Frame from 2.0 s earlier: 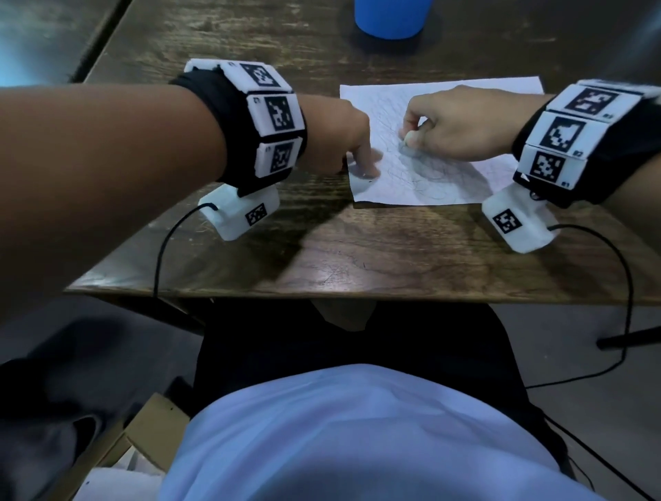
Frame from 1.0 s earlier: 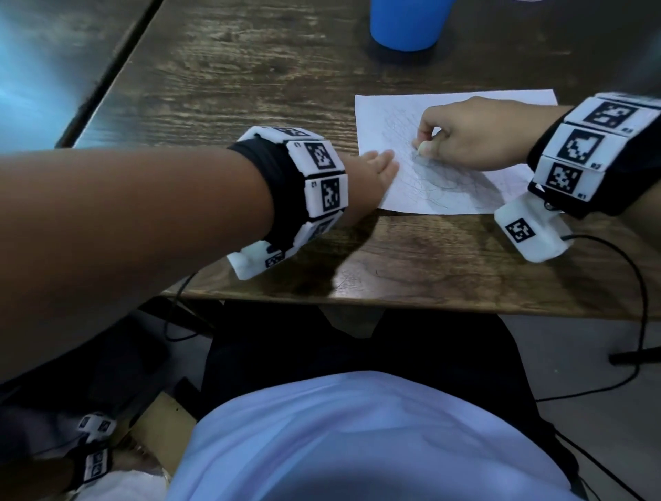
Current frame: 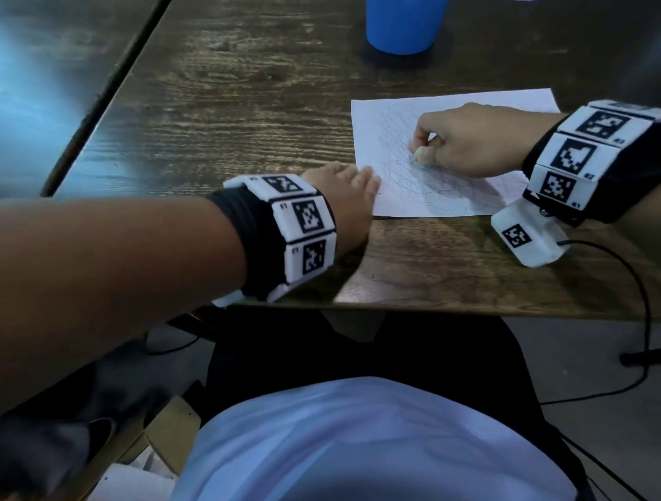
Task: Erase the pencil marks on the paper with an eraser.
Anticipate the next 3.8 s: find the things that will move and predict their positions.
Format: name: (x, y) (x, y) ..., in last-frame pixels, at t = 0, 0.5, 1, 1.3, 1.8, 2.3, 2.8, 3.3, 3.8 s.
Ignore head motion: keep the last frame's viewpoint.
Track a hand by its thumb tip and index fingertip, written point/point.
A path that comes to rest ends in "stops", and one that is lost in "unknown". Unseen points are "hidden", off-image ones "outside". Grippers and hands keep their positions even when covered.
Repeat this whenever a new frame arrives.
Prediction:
small white eraser: (419, 155) (420, 155) (418, 156) (418, 155) (411, 168) (386, 129) stops
left hand: (364, 204)/(377, 168) (370, 207)/(393, 177) (353, 207)/(360, 172) (345, 134)/(343, 133) (364, 172)/(366, 104) (363, 174)/(361, 103) stops
right hand: (416, 150)/(417, 155) (416, 150)/(416, 153) (417, 150)/(417, 154) (416, 150)/(417, 155) (406, 161)/(410, 163) (382, 126)/(386, 127) (381, 133)/(381, 134) (382, 131)/(386, 131) (385, 131)/(389, 130)

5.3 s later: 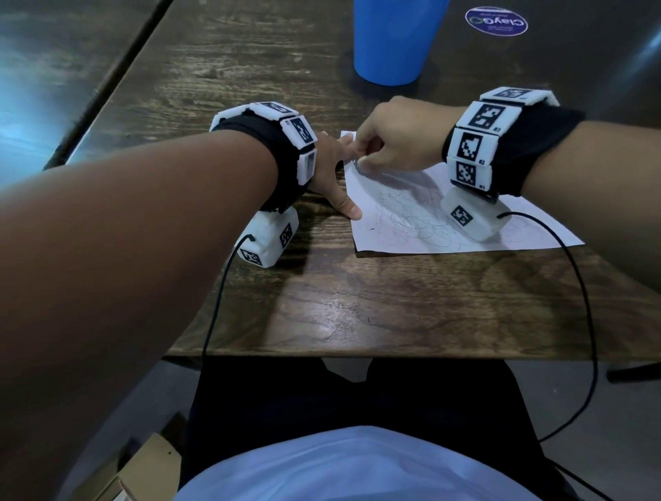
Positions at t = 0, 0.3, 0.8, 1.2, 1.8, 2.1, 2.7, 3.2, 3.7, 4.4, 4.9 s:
small white eraser: (360, 167) (358, 172) (360, 177) (365, 148) (369, 142) (365, 133) (368, 140) (371, 164) (372, 202) (375, 215) (374, 230)
left hand: (356, 213)/(362, 142) (357, 215)/(358, 155) (356, 215)/(365, 146) (354, 215)/(349, 137) stops
right hand: (359, 166)/(366, 167) (356, 172)/(362, 169) (359, 176)/(364, 178) (367, 144)/(368, 147) (369, 137)/(370, 138) (365, 129)/(364, 130) (366, 138)/(367, 139) (369, 161)/(370, 162) (370, 196)/(371, 196) (374, 208)/(374, 208) (375, 225)/(371, 225)

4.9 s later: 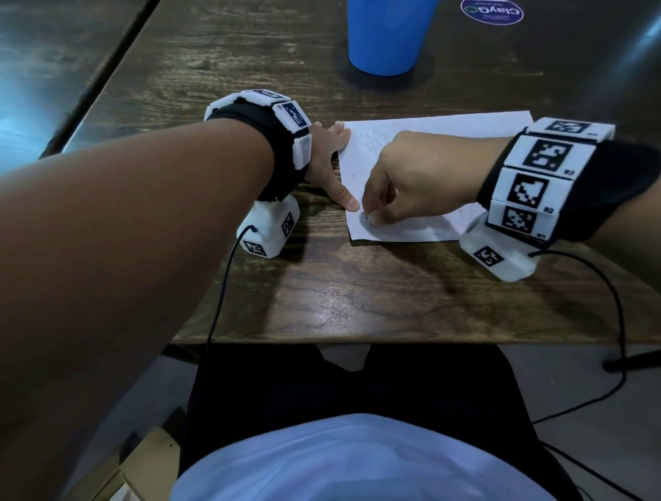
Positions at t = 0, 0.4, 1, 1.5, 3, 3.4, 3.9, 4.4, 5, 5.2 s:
small white eraser: (369, 219) (369, 209) (372, 211) (370, 201) (383, 229) (391, 231) (382, 214) (384, 218) (400, 242) (375, 220)
right hand: (370, 214)/(365, 214) (371, 204)/(367, 204) (373, 207)/(370, 207) (365, 199)/(361, 197) (380, 227)/(374, 226) (388, 229)/(382, 230) (381, 214)/(378, 213) (382, 216)/(381, 217) (389, 236)/(387, 237) (372, 216)/(368, 215)

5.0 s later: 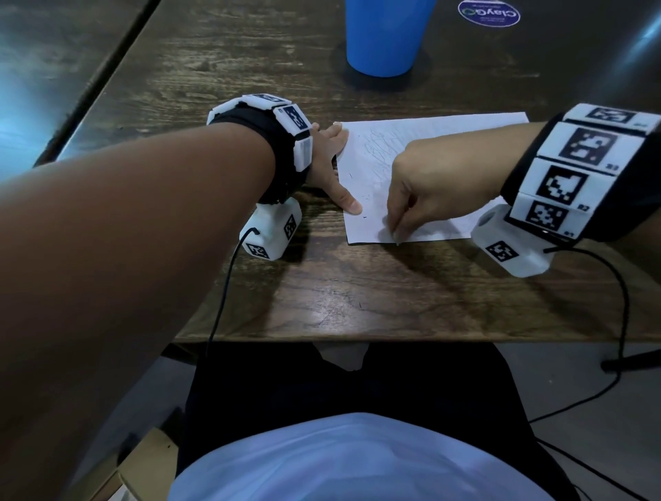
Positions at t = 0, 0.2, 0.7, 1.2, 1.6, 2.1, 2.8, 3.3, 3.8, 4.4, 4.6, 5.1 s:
small white eraser: (398, 241) (373, 220) (372, 214) (380, 207) (383, 211) (408, 230) (386, 224) (371, 180) (373, 181) (370, 171) (368, 148) (367, 138)
right hand: (386, 235)/(384, 236) (369, 215)/(365, 214) (372, 210)/(369, 209) (378, 205)/(377, 207) (381, 209)/(385, 214) (404, 230)/(407, 231) (383, 221)/(383, 226) (370, 178)/(368, 178) (370, 179)/(368, 178) (366, 169)/(367, 167) (365, 145)/(368, 145) (366, 134)/(367, 133)

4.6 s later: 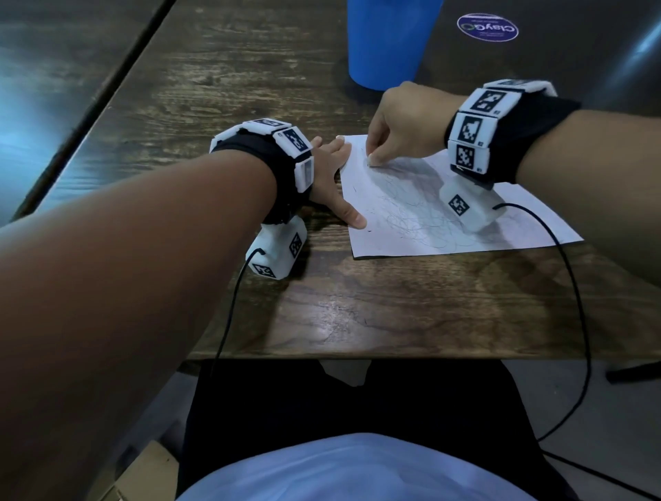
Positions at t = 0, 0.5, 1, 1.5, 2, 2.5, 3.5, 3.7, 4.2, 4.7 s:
small white eraser: (372, 162) (370, 152) (372, 147) (376, 153) (380, 160) (378, 140) (369, 139) (368, 149) (367, 142) (374, 118)
right hand: (369, 159)/(372, 158) (369, 148)/(371, 147) (372, 145)/(374, 145) (376, 149)/(378, 148) (377, 159)/(379, 158) (378, 136)/(379, 138) (370, 133)/(369, 138) (367, 145)/(369, 147) (369, 135)/(367, 141) (375, 113)/(375, 118)

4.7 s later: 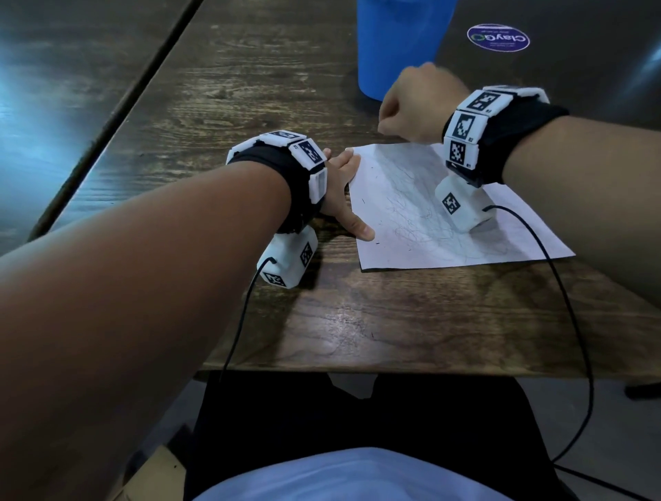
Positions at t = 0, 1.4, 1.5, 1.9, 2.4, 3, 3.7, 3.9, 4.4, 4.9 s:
small white eraser: (382, 130) (386, 174) (384, 170) (385, 169) (381, 174) (393, 204) (378, 187) (391, 209) (382, 196) (382, 188)
right hand: (383, 126)/(383, 131) (382, 171)/(385, 170) (380, 166)/(383, 165) (382, 164)/(385, 164) (378, 171)/(381, 171) (388, 204)/(389, 203) (376, 185)/(376, 183) (388, 207)/(391, 206) (379, 190)/(382, 191) (376, 189)/(373, 183)

